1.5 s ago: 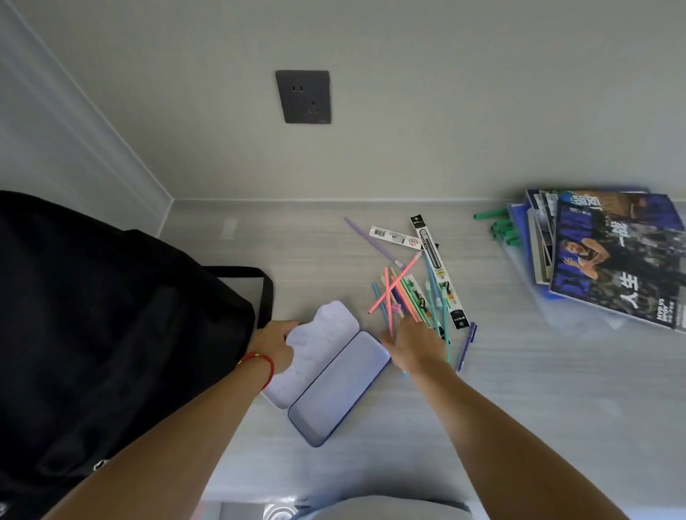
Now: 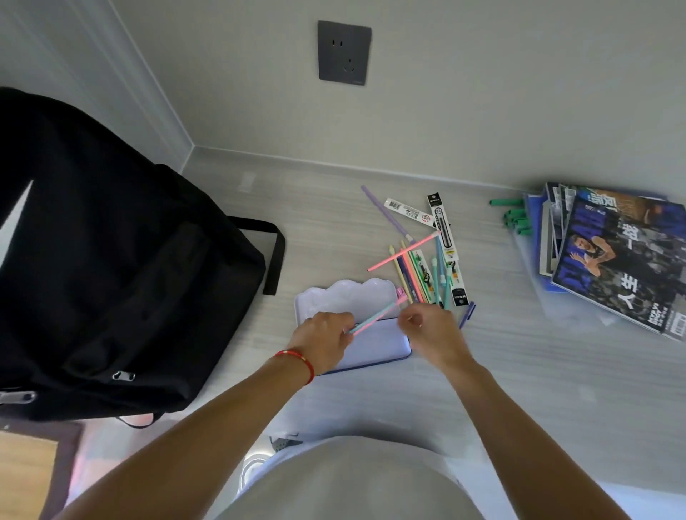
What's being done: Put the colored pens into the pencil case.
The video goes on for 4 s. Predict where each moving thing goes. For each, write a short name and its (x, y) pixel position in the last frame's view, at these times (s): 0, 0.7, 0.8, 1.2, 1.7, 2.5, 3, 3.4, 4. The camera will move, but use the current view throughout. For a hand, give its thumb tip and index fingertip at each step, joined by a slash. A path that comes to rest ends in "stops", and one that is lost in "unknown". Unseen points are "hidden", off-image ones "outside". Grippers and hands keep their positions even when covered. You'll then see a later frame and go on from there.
pink and blue pencil pair: (374, 318) (371, 358) (370, 356) (374, 359) (358, 363) stops
pair of teal pencils: (442, 281) (444, 297) (447, 301) (458, 323) (377, 340) (348, 332) (366, 347) (367, 358) (419, 354)
left hand: (348, 331)/(345, 335) (343, 354)/(342, 353) (340, 352)/(342, 350) (355, 355)/(362, 354) (325, 340)/(324, 303) (310, 314)/(312, 312) (317, 348)/(321, 350) (317, 353)/(320, 352) (324, 353)/(329, 344)
right hand: (404, 322)/(398, 325) (435, 332)/(448, 346) (441, 340)/(450, 353) (458, 355)/(461, 363) (418, 356)/(420, 363) (386, 351)/(385, 357) (402, 337)/(405, 345) (393, 350)/(389, 342) (402, 326)/(401, 317)

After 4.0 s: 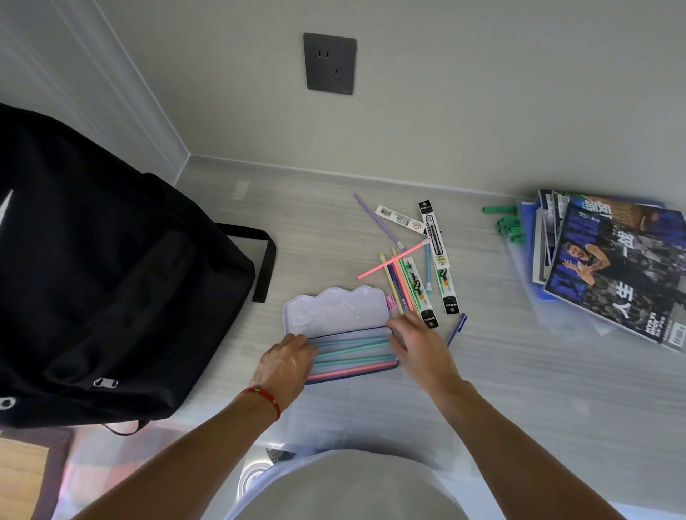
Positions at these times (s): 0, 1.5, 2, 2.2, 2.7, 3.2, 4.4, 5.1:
pair of yellow pencils: (394, 283) (418, 321) (392, 334) (362, 344) (346, 342) (336, 352) (345, 351) (345, 351)
pink pencil: (404, 284) (404, 284) (404, 284) (404, 284) (404, 284) (404, 284) (410, 292) (336, 350)
left hand: (311, 361)/(316, 352) (355, 341)/(367, 337) (380, 338)/(379, 329) (327, 312)/(321, 305) (305, 347)/(309, 353) (290, 370)/(297, 360) (301, 357)/(300, 353) (283, 355)/(293, 340)
right hand: (390, 334)/(390, 325) (441, 356)/(436, 363) (425, 379)/(417, 383) (407, 369)/(407, 383) (389, 337)/(383, 334) (380, 344)/(376, 337) (418, 329)/(426, 331) (378, 343)/(378, 340)

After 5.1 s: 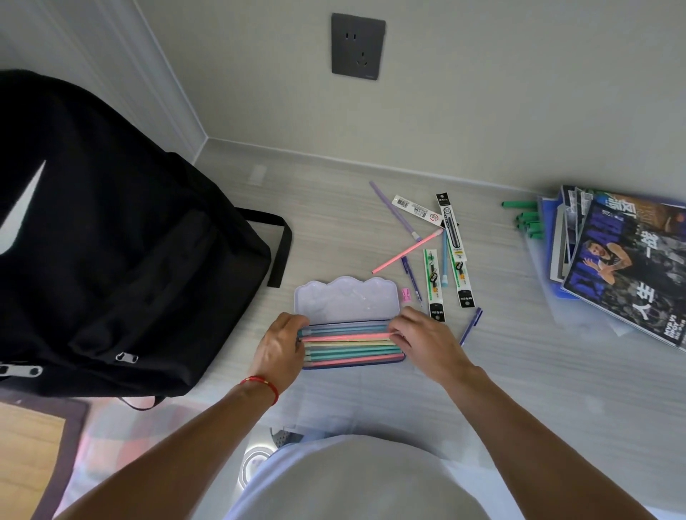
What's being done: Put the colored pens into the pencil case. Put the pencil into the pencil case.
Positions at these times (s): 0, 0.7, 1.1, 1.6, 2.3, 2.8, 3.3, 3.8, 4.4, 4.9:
pink pencil: (407, 251) (407, 251) (407, 251) (415, 254) (383, 307) (353, 300) (429, 281) (344, 307) (333, 286) (354, 349)
light blue pencil: (445, 258) (445, 258) (445, 258) (445, 258) (445, 258) (445, 256) (462, 296) (350, 314) (338, 284) (359, 351)
lilac pencil: (394, 210) (394, 210) (394, 210) (394, 210) (394, 210) (394, 210) (394, 210) (394, 210) (389, 275) (363, 351)
left hand: (297, 340)/(308, 326) (312, 328)/(315, 330) (333, 301)/(342, 296) (337, 295)/(351, 288) (392, 284)/(400, 288) (363, 279)/(371, 283) (440, 278)/(442, 280) (350, 288)/(364, 294) (336, 284)/(348, 291) (366, 337)/(375, 344)
right hand: (392, 332)/(392, 330) (405, 324)/(400, 320) (401, 276)/(388, 261) (420, 272)/(401, 264) (403, 329)/(380, 321) (447, 280)/(455, 286) (478, 283)/(480, 289) (411, 233)/(415, 234) (433, 251)/(430, 249) (381, 293)/(381, 286)

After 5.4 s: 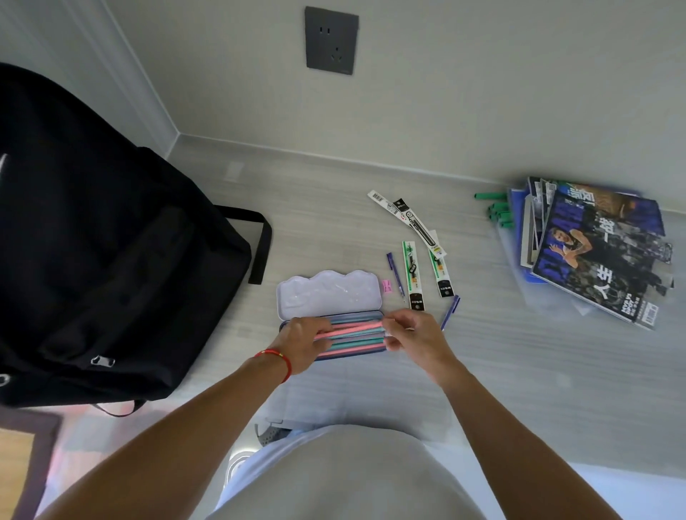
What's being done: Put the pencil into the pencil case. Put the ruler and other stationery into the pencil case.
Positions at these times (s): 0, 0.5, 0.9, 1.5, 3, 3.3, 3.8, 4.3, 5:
light blue pencil: (349, 338) (346, 344) (345, 344) (338, 346) (352, 344) stops
blue ballpoint pen: (449, 314) (449, 314) (449, 314) (449, 314) (446, 325) (444, 330) (373, 310) (356, 325) (363, 325)
blue ballpoint pen: (396, 276) (396, 276) (396, 276) (396, 276) (358, 323) stops
left hand: (330, 341)/(333, 333) (319, 344)/(324, 335) (306, 351)/(318, 338) (301, 347)/(315, 336) (339, 322)/(341, 321) (337, 325)/(339, 320) (363, 332)/(363, 329) (335, 322)/(338, 315) (343, 293)/(355, 294)
right hand: (385, 323)/(383, 324) (380, 331)/(379, 331) (387, 336)/(379, 325) (379, 339)/(376, 332) (444, 318)/(458, 328) (442, 326)/(445, 333) (365, 320)/(362, 325) (408, 315)/(404, 315) (411, 291)/(416, 300)

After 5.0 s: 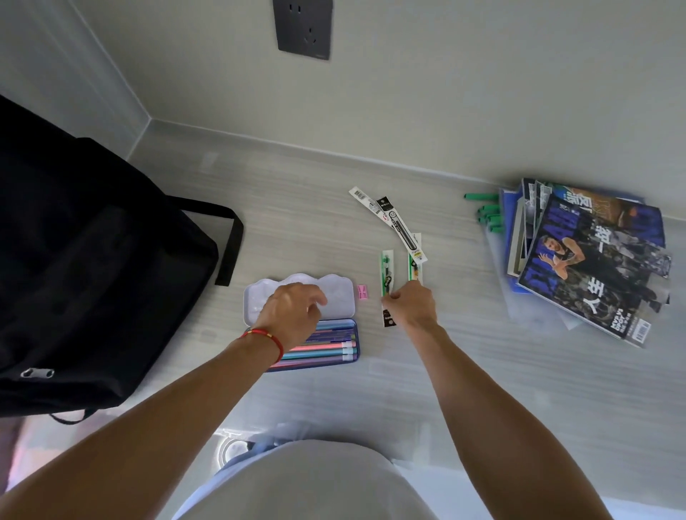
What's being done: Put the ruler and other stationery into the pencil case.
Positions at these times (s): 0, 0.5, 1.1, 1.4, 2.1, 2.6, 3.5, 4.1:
green and white refill packet: (388, 287) (350, 268) (352, 258) (347, 269) (338, 285) (317, 297) (274, 370) (308, 346)
green and white refill packet: (415, 265) (415, 265) (415, 265) (415, 265) (415, 265) (416, 269) (288, 385) (306, 346)
black and white refill packet: (402, 229) (402, 229) (406, 237) (417, 257) (391, 254) (420, 271) (289, 358) (352, 351)
white barcode refill packet: (370, 205) (370, 205) (367, 227) (367, 237) (378, 223) (415, 242) (263, 340) hidden
left hand: (310, 301)/(324, 302) (354, 267)/(354, 269) (350, 254)/(351, 254) (345, 265)/(347, 266) (338, 281)/(342, 285) (317, 292)/(321, 296) (287, 359)/(298, 348) (306, 350)/(311, 339)
right hand: (388, 298)/(392, 307) (387, 243)/(387, 235) (400, 247)/(391, 229) (399, 248)/(395, 238) (379, 254)/(386, 254) (408, 268)/(424, 274) (283, 366)/(314, 367) (328, 326)/(327, 326)

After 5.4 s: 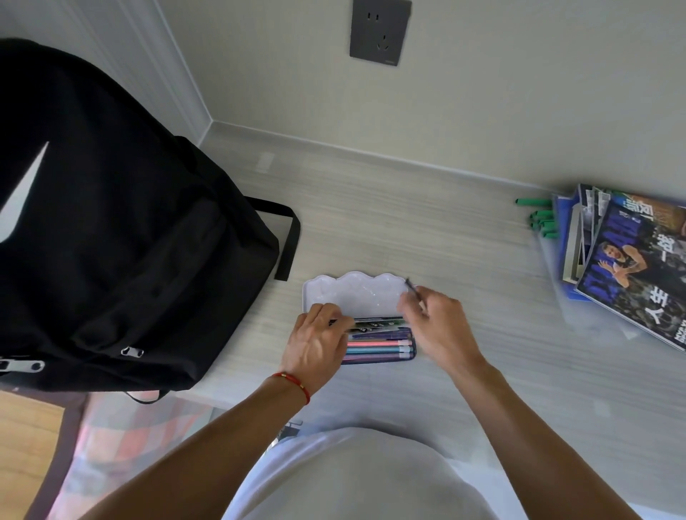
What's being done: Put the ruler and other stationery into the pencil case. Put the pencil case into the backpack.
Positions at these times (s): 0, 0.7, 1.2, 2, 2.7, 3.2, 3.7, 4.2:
black and white refill packet: (417, 298) (370, 346) (365, 349) (359, 348) (359, 348) (359, 348) (359, 348) hidden
small pink sharpener: (416, 292) (416, 292) (416, 292) (415, 301) (309, 331) (309, 322) (309, 322) hidden
left hand: (343, 334)/(350, 326) (339, 349)/(346, 335) (323, 353)/(331, 327) (282, 345)/(298, 327) (275, 351)/(288, 327) (297, 319)/(308, 317) (321, 297)/(323, 270) (314, 332)/(313, 335)
right hand: (407, 296)/(407, 313) (397, 341)/(403, 344) (398, 346)/(406, 325) (410, 311)/(411, 305) (315, 341)/(312, 319) (380, 309)/(380, 285) (423, 298)/(429, 271) (416, 340)/(409, 336)

